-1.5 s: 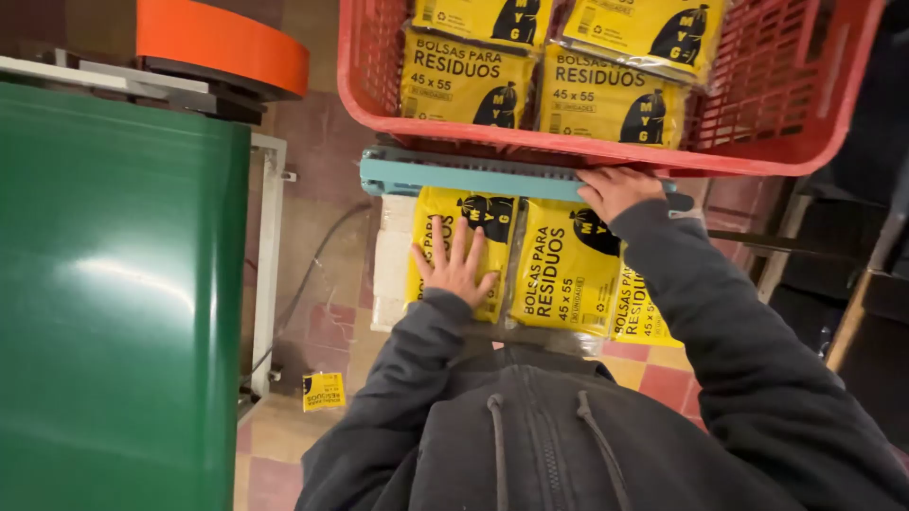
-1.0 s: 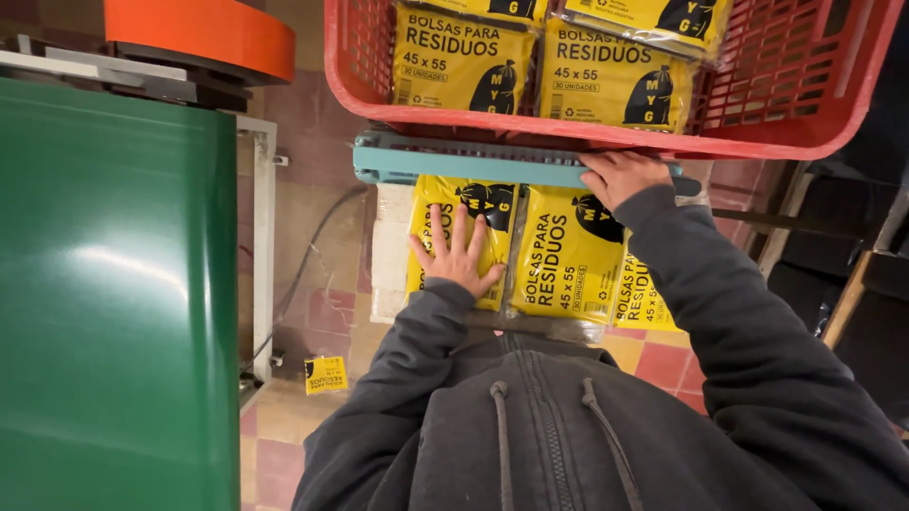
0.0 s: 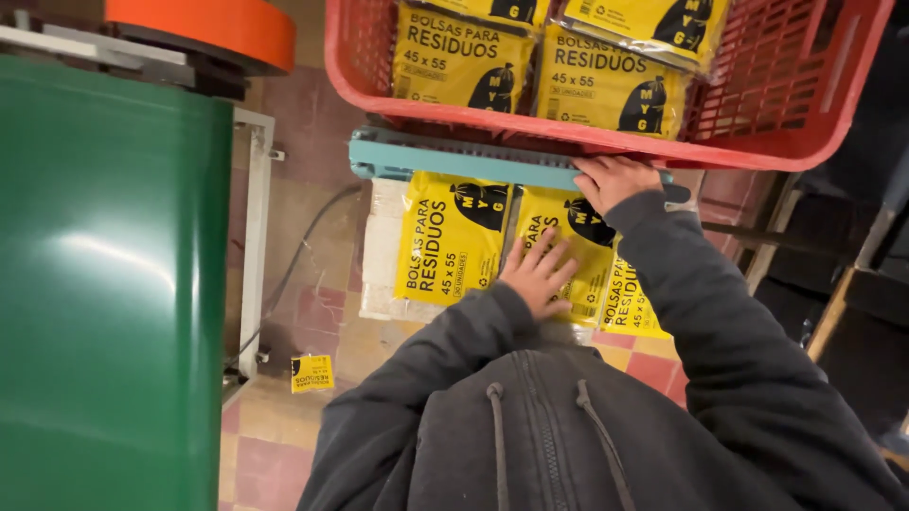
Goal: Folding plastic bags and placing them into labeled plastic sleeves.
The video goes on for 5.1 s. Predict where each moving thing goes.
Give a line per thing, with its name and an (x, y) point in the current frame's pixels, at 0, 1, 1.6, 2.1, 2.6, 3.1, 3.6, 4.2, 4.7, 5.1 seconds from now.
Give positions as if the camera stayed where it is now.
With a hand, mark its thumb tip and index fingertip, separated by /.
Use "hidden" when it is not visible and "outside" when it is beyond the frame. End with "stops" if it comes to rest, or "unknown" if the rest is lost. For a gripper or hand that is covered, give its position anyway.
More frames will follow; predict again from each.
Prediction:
teal heat sealer: (514, 166) (469, 146) stops
yellow pack of garbage bags: (452, 238) (439, 264) (392, 301) outside hidden hidden hidden hidden hidden hidden
yellow pack of garbage bags: (562, 255) (533, 265) (418, 316) (519, 10) (609, 105) hidden hidden hidden hidden hidden
left hand: (566, 306)/(572, 257) (418, 259)/(409, 246) (386, 300)/(363, 275) (241, 394)/(154, 395) (284, 408)/(267, 429) outside (167, 464)/(99, 463) (130, 403)/(55, 409) (8, 479)/outside outside
right hand: (577, 176)/(578, 159) (555, 250)/(577, 243) (450, 325)/(489, 273) outside (663, 49)/(681, 47) (187, 325)/(226, 313) (121, 205)/(129, 156) (86, 201)/(67, 145) outside outside

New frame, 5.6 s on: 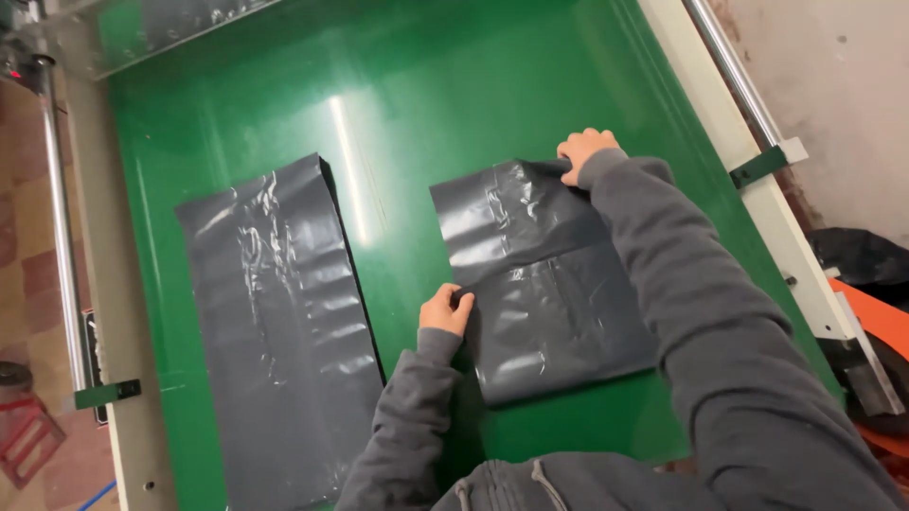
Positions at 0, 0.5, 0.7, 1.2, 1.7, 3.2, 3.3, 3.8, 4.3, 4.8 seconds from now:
stack of black plastic bags: (547, 281) (557, 347) (578, 356) (584, 387) (633, 442) (615, 425) stops
stack of black plastic bags: (281, 334) (281, 334) (281, 334) (281, 334) (281, 334) (393, 349) (396, 341) (405, 343) (412, 389) (440, 424)
left hand: (470, 294)/(460, 290) (455, 303)/(452, 310) (518, 311)/(508, 290) (530, 429)/(519, 390) (575, 413)/(560, 398) (296, 407)/(286, 400) (297, 398)/(294, 395) (305, 389)/(301, 408) (296, 393)/(296, 392) (425, 510)/(422, 498)
right hand: (566, 178)/(563, 159) (640, 374)/(618, 348) (561, 369)/(562, 315) (593, 371)/(611, 317) (684, 411)/(685, 417) (458, 319)/(463, 315) (428, 286)/(430, 257) (398, 270)/(397, 253) (454, 438)/(428, 428) outside/(418, 508)

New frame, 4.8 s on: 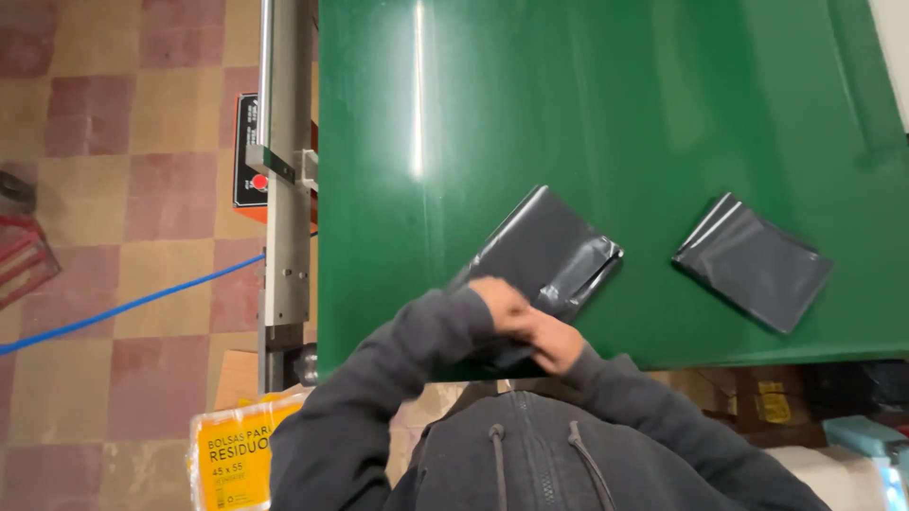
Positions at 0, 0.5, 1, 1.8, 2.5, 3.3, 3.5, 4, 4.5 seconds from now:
stack of black plastic bags: (537, 270) (543, 271) (546, 256) (609, 265) (559, 315) (512, 330) (516, 336) (510, 328) (557, 336)
yellow labeled plastic sleeve: (241, 457) (241, 457) (241, 457) (280, 419) (410, 233) (422, 238) (426, 242) (428, 260) (513, 306)
left hand: (530, 322)/(520, 317) (494, 251)/(465, 236) (381, 389)/(373, 391) (308, 415)/(313, 408) (480, 291)/(466, 271) (492, 280)/(486, 264) (493, 286)/(494, 272) (427, 336)/(421, 339) (466, 420)/(460, 414)
right hand: (533, 348)/(515, 324) (577, 298)/(576, 304) (517, 267)/(530, 253) (599, 269)/(591, 255) (585, 309)/(573, 285) (525, 318)/(518, 295) (513, 310)/(511, 285) (505, 277)/(507, 281) (593, 352)/(599, 354)

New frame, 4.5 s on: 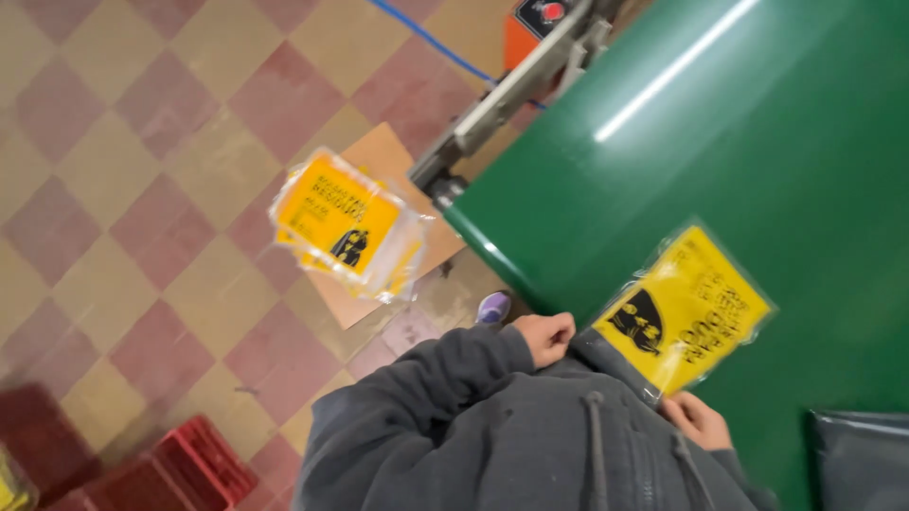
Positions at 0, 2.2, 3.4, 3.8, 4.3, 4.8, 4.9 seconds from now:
stack of black plastic bags: (862, 461) (746, 395) (665, 354) (634, 309) (634, 300) (570, 339) (597, 327)
yellow labeled plastic sleeve: (682, 312) (589, 130) stops
yellow labeled plastic sleeve: (341, 220) (326, 142) (686, 206) (679, 211) (662, 221) (610, 293) (614, 284)
left hand: (562, 348)/(561, 339) (336, 161)/(335, 146) (655, 269)/(661, 261) (651, 288)/(673, 277) (594, 234)/(591, 219) (537, 294)/(539, 287) (552, 284)/(555, 275)
right hand: (669, 400)/(668, 406) (743, 391)/(796, 389) (643, 393)/(663, 379) (605, 330)/(629, 316) (657, 300)/(657, 301) (592, 369)/(588, 375) (633, 365)/(624, 367)

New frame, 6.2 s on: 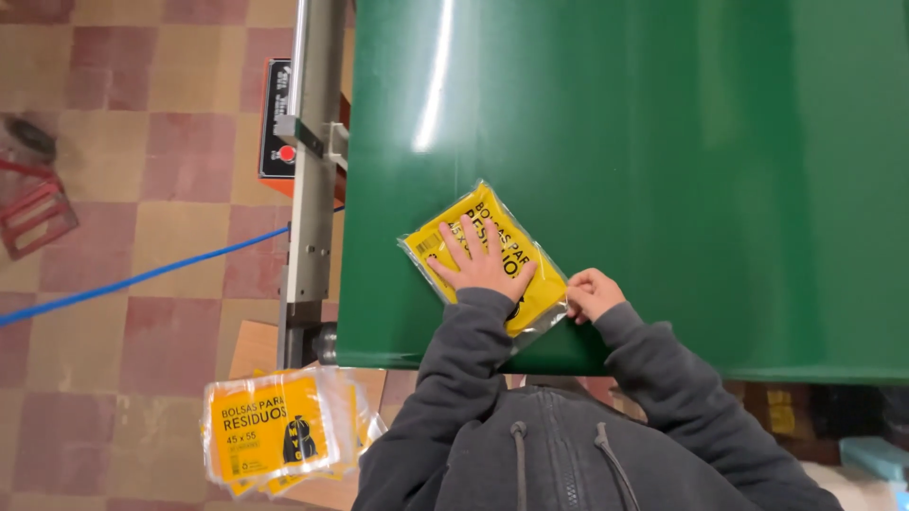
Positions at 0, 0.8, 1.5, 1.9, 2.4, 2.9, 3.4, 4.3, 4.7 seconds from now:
yellow labeled plastic sleeve: hidden (736, 318) outside outside outside outside outside outside outside
yellow labeled plastic sleeve: (483, 265) (772, 352) outside outside outside outside outside outside outside
left hand: (531, 263)/(486, 219) (638, 400)/(656, 303) outside outside outside/(837, 508) outside (860, 510)/(852, 501) outside outside
right hand: (569, 288)/(571, 289) (684, 399)/(693, 389) outside outside outside outside outside outside outside

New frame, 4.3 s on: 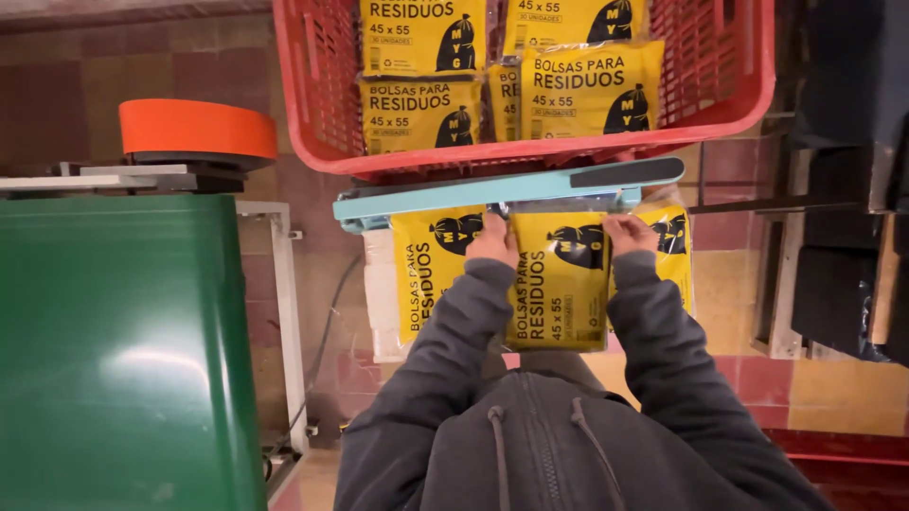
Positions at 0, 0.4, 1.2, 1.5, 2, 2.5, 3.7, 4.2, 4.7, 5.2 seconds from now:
teal heat sealer: (504, 193) (504, 193) (507, 208) (498, 208) (491, 224) (507, 217) (502, 222) (496, 258) stops
yellow labeled plastic sleeve: (558, 278) (559, 276) (559, 288) (559, 288) (559, 288) (559, 288) (559, 288) (559, 288) (564, 258) (474, 327)
yellow labeled plastic sleeve: (438, 274) (438, 274) (438, 274) (438, 274) (438, 274) (438, 274) (438, 274) (463, 319) (480, 294) (434, 358)
left hand: (511, 231)/(499, 222) (510, 231)/(497, 221) (593, 287)/(570, 233) (596, 284)/(572, 231) (596, 321)/(578, 267) (520, 292)/(500, 254) (515, 286)/(491, 250) (465, 287)/(413, 272) (469, 267)/(453, 258) (442, 327)/(417, 296)
right hand: (607, 218)/(609, 219) (605, 205)/(608, 209) (568, 201)/(552, 187) (558, 204)/(550, 185) (550, 219)/(549, 202) (572, 218)/(570, 201) (567, 211)/(565, 195) (558, 277)/(556, 272) (586, 251)/(594, 237) (494, 334)/(512, 270)

